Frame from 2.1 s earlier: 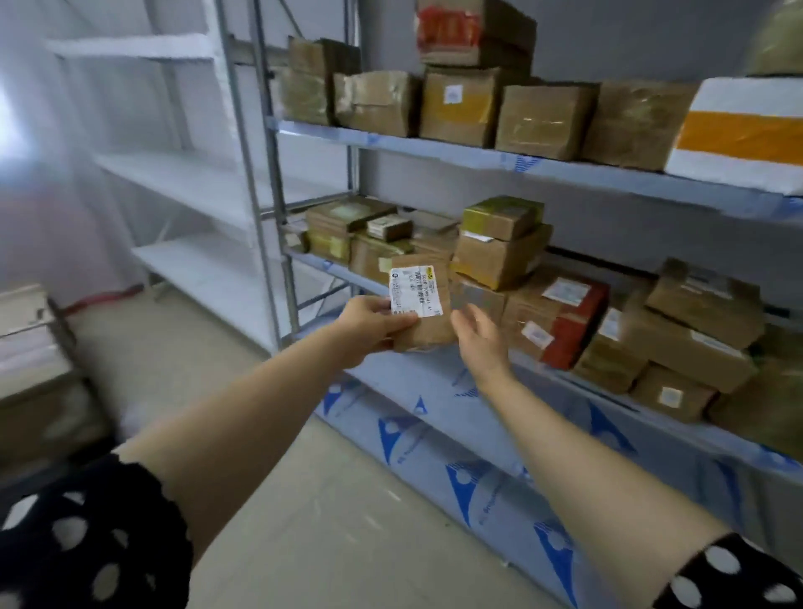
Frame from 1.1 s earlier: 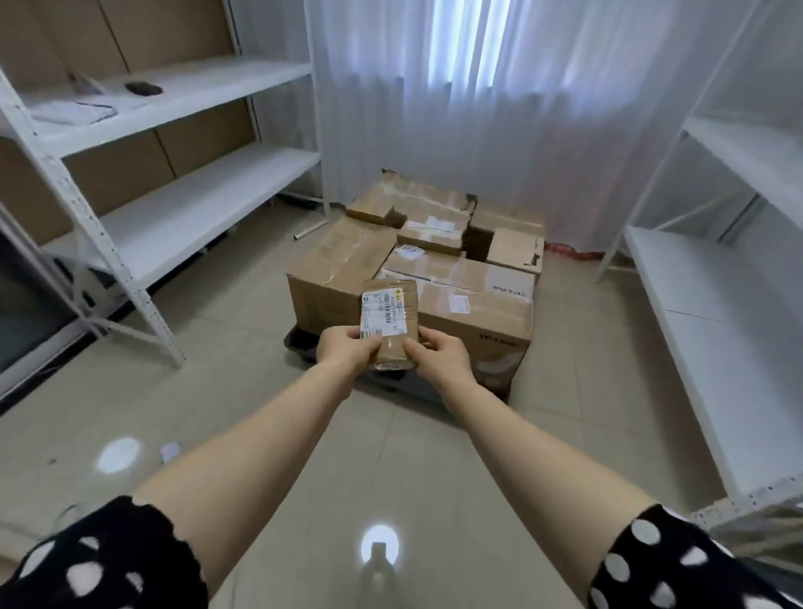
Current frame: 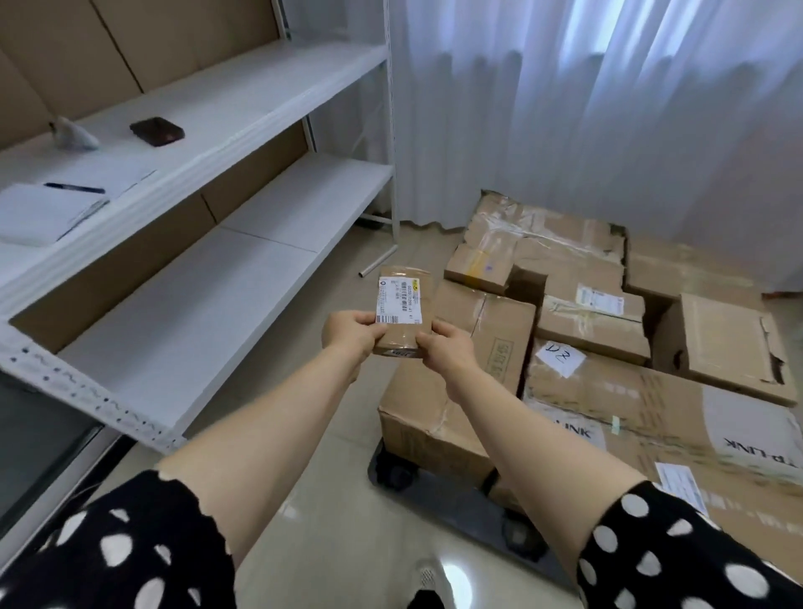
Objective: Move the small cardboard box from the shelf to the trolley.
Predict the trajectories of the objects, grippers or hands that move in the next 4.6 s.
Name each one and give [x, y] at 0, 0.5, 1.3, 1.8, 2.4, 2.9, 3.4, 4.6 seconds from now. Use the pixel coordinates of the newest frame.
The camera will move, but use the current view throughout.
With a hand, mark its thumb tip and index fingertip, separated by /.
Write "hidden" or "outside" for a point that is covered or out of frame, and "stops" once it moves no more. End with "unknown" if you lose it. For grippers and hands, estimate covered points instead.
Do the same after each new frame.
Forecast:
small taped cardboard box with white and yellow label: [403, 311] [370, 222] [419, 192] [499, 219] [525, 272] [518, 280] hidden hidden
left hand: [385, 329]/[380, 318] [357, 230]/[356, 228] [420, 173]/[413, 176] [504, 205]/[498, 211] [526, 243]/[527, 250] [528, 251]/[528, 258] [534, 250]/[553, 261] outside
right hand: [419, 337]/[413, 321] [379, 237]/[379, 228] [425, 200]/[429, 193] [485, 223]/[509, 222] [514, 273]/[530, 282] [516, 287]/[519, 293] [516, 258]/[550, 278] outside

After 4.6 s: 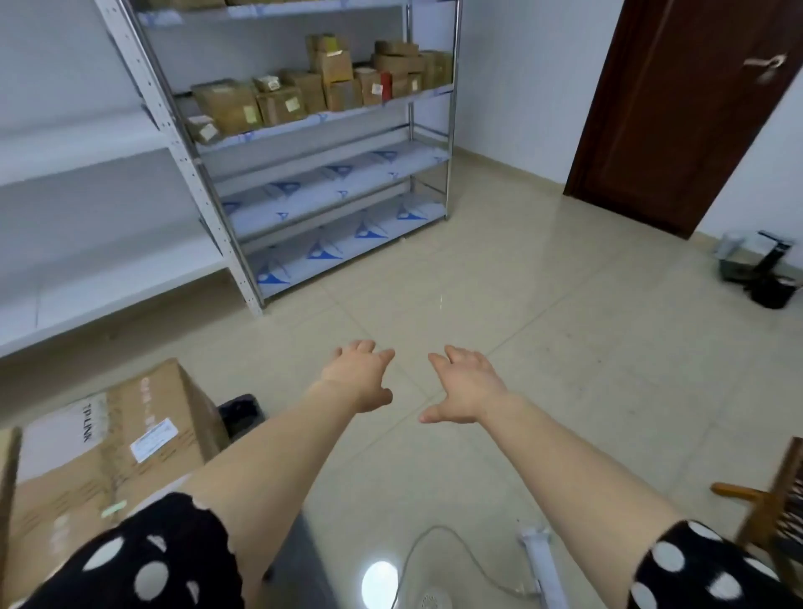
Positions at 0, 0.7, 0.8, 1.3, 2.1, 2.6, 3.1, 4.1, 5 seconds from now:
left hand: [390, 391]/[391, 347] [438, 156]/[438, 137] [445, 143]/[444, 123] [470, 83]/[470, 67] [454, 59]/[452, 49] [441, 53]/[435, 46] [433, 63]/[423, 42] [437, 63]/[429, 49] [442, 60]/[439, 49]
right hand: [417, 416]/[432, 353] [459, 173]/[468, 149] [465, 156]/[474, 131] [492, 88]/[497, 71] [471, 67]/[472, 58] [458, 60]/[455, 53] [443, 58]/[441, 47] [448, 54]/[450, 54] [454, 58]/[452, 55]

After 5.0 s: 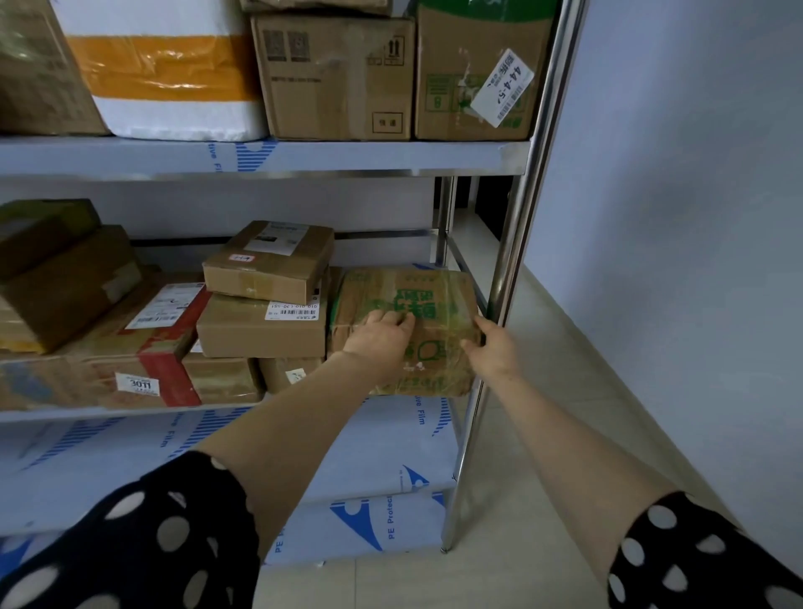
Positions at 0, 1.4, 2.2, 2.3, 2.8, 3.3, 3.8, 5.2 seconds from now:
taped cardboard box with green print: [405, 329] [414, 344] [272, 594] outside hidden hidden hidden hidden
left hand: [391, 353]/[409, 305] [377, 308]/[344, 302] [179, 588]/outside outside unknown
right hand: [465, 340]/[472, 318] [462, 337]/[476, 337] [344, 514]/[368, 489] [249, 569]/[283, 532] unknown

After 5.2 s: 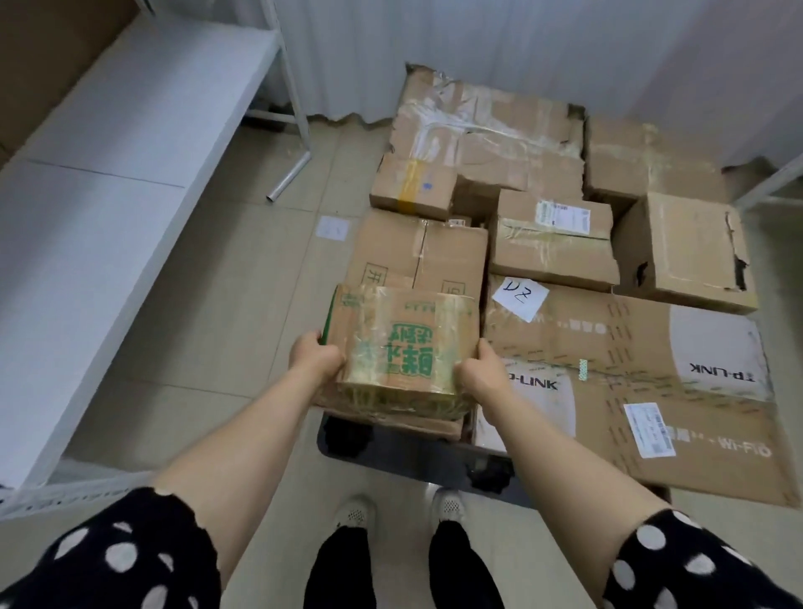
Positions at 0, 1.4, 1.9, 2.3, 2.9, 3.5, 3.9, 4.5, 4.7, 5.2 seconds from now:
taped cardboard box with green print: [399, 349] [363, 354] stops
left hand: [336, 358]/[332, 338] [442, 362]/[450, 298] outside unknown
right hand: [457, 369]/[461, 345] [484, 393]/[553, 374] unknown

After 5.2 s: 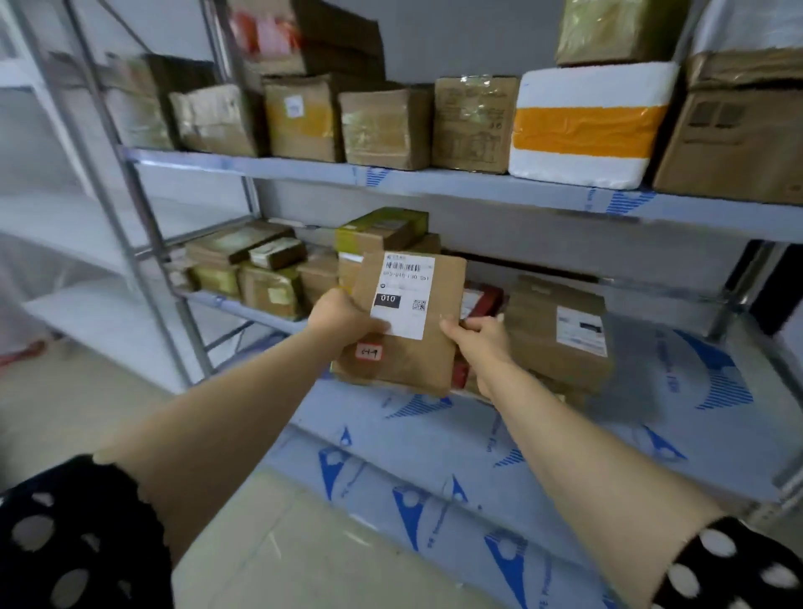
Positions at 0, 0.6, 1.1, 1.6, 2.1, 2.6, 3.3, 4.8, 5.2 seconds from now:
flat cardboard box with white label and red sticker: [401, 320] outside outside outside outside outside outside outside outside
left hand: [393, 326]/[366, 317] outside outside outside outside outside outside outside outside
right hand: [439, 316]/[452, 324] outside outside outside outside outside outside outside outside

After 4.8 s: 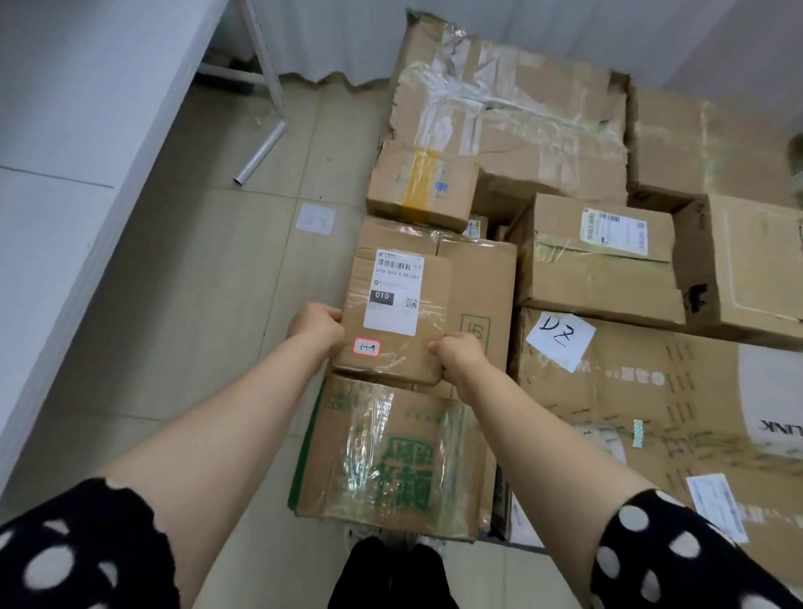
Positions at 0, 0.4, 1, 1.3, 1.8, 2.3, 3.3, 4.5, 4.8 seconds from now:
flat cardboard box with white label and red sticker: [394, 314] [388, 330] [388, 337] [414, 364] hidden hidden hidden hidden hidden
left hand: [340, 338]/[353, 330] [350, 351]/[357, 343] [348, 324]/[344, 336] [499, 298]/[482, 254] unknown
right hand: [431, 352]/[423, 348] [420, 355]/[421, 356] [437, 349]/[430, 364] [564, 340]/[569, 335] unknown

